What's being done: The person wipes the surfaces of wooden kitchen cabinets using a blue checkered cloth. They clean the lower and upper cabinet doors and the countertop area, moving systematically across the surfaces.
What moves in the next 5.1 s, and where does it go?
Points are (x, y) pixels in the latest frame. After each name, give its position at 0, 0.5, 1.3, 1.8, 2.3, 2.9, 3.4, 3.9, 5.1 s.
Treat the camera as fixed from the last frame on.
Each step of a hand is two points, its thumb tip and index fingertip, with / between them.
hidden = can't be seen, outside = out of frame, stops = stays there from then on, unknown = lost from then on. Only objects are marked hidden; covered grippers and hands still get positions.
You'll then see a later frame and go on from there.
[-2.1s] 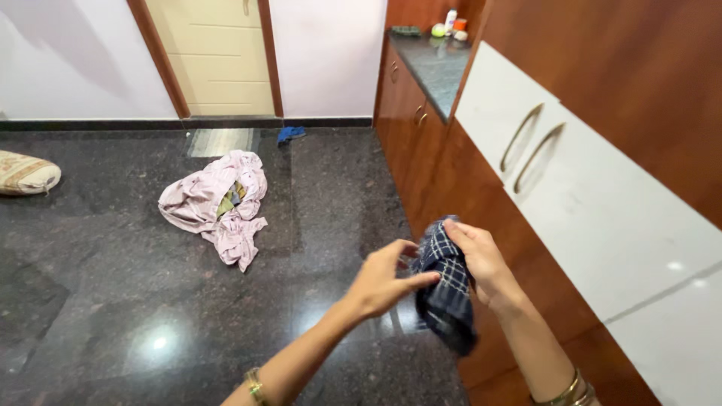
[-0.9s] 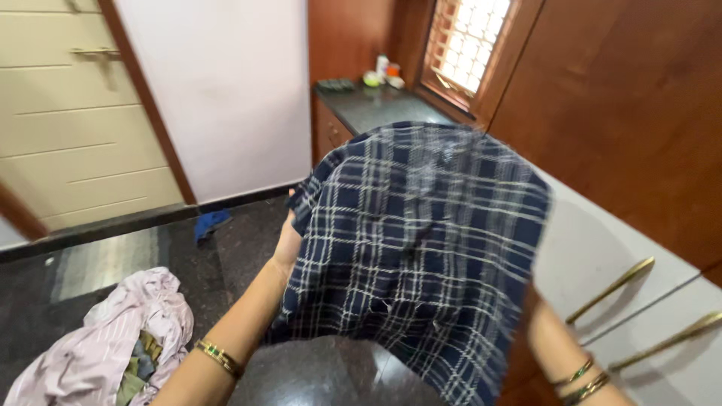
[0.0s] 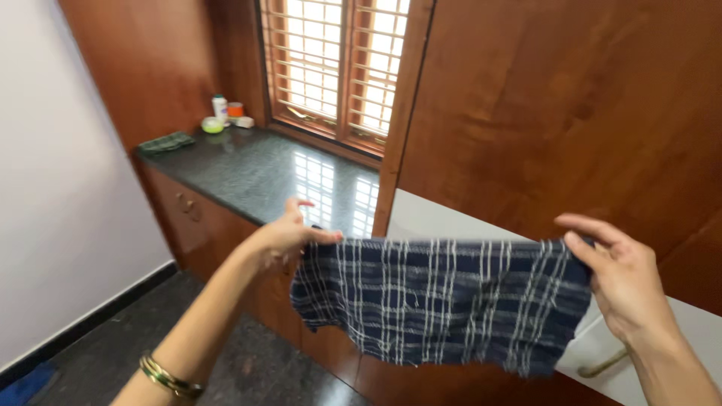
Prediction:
blue checkered cloth: (440, 301) (471, 197) (615, 103) outside outside outside outside outside hidden
left hand: (340, 239)/(321, 216) (376, 155)/(370, 165) (683, 3)/outside outside outside outside outside outside outside
right hand: (570, 237)/(573, 218) (603, 180)/(610, 178) (597, 99)/(717, 4) outside unknown

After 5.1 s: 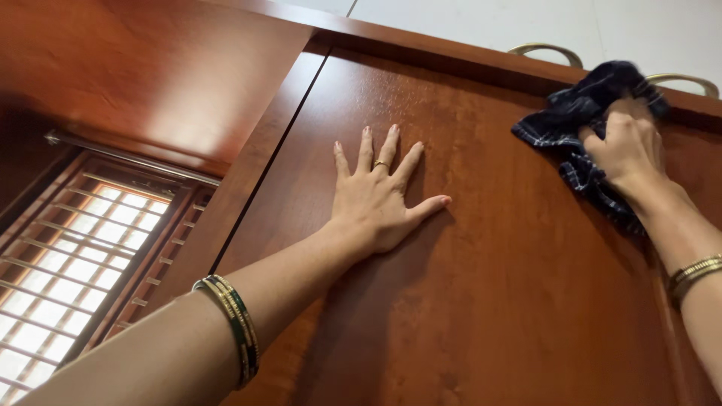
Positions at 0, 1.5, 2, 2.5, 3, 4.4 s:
blue checkered cloth: (592, 138) (434, 165) (580, 187) (355, 130) (388, 159) (633, 311)
left hand: (446, 202)/(414, 140) (337, 188)/(308, 131) (305, 206)/(276, 155) (306, 231)/(257, 152) (317, 277)/(277, 181) (326, 267)/(303, 192)
right hand: (581, 129)/(601, 119) (407, 162)/(431, 125) (539, 151)/(579, 139) (317, 145)/(324, 96) (344, 157)/(369, 116) (572, 293)/(614, 243)

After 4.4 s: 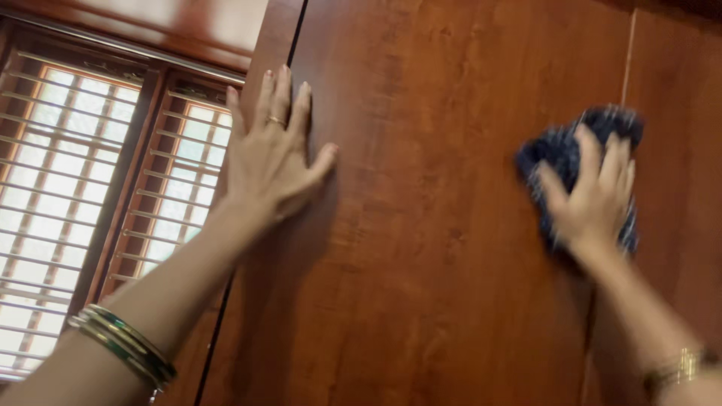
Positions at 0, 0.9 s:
blue checkered cloth: (581, 180) (568, 203)
left hand: (344, 154)/(317, 82) (450, 229)/(438, 156)
right hand: (539, 169)/(583, 127) (531, 193)/(572, 150)

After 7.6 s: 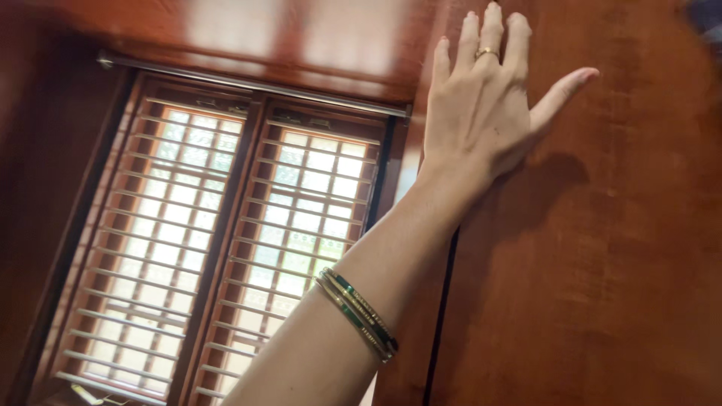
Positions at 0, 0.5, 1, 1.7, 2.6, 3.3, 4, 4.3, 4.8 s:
blue checkered cloth: hidden (626, 66) outside outside outside (720, 137) (566, 172) (555, 31) (560, 39)
left hand: (586, 79)/(512, 10) (580, 135)/(531, 25) (549, 144)/(512, 54) (533, 161)/(485, 78) outside unknown

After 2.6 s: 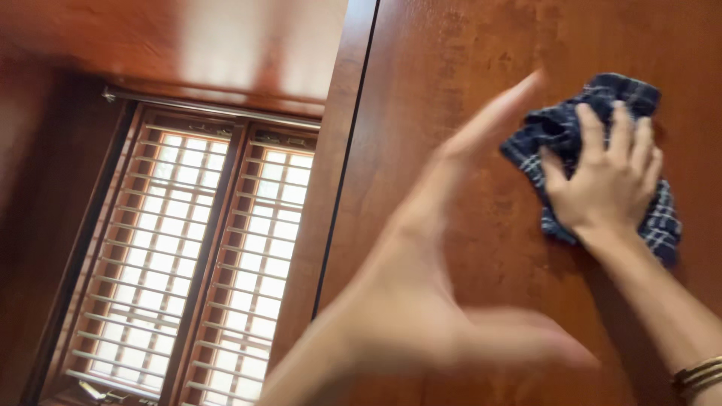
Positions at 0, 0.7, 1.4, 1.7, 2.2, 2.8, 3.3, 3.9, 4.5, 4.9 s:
blue checkered cloth: (592, 164) (561, 157) (443, 187) (442, 77) (441, 85) (665, 145) (421, 161) (661, 192) (679, 369) (678, 213)
left hand: (525, 281)/(464, 130) (686, 221)/(544, 50) (402, 198)/(345, 137) (373, 238)/(324, 183) (374, 249)/(319, 187) (380, 240)/(333, 179) (374, 244)/(334, 179) (400, 245)/(353, 186) (431, 275)/(383, 204) (431, 276)/(384, 204)
right hand: (561, 155)/(602, 120) (528, 162)/(567, 118) (418, 205)/(392, 154) (394, 82)/(421, 25) (395, 91)/(416, 44) (646, 113)/(693, 91) (395, 188)/(390, 129) (604, 199)/(646, 136) (623, 357)/(677, 305) (624, 203)/(681, 158)

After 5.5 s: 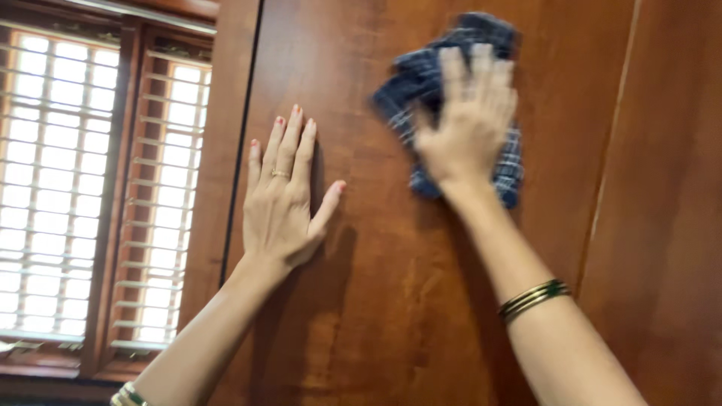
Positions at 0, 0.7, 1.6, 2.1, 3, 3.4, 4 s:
blue checkered cloth: (451, 111) (325, 168) (345, 105) (521, 207) (483, 196) (525, 326) (530, 299)
left hand: (344, 185)/(305, 120) (235, 229)/(200, 179) (260, 269)/(188, 217) (280, 277)/(256, 218) (413, 286)/(384, 218) (427, 301)/(407, 237) (422, 298)/(401, 235)
right hand: (413, 108)/(455, 47) (306, 190)/(274, 129) (303, 88)/(336, 30) (495, 174)/(559, 173) (448, 208)/(479, 152) (488, 322)/(534, 284) (492, 289)/(534, 254)

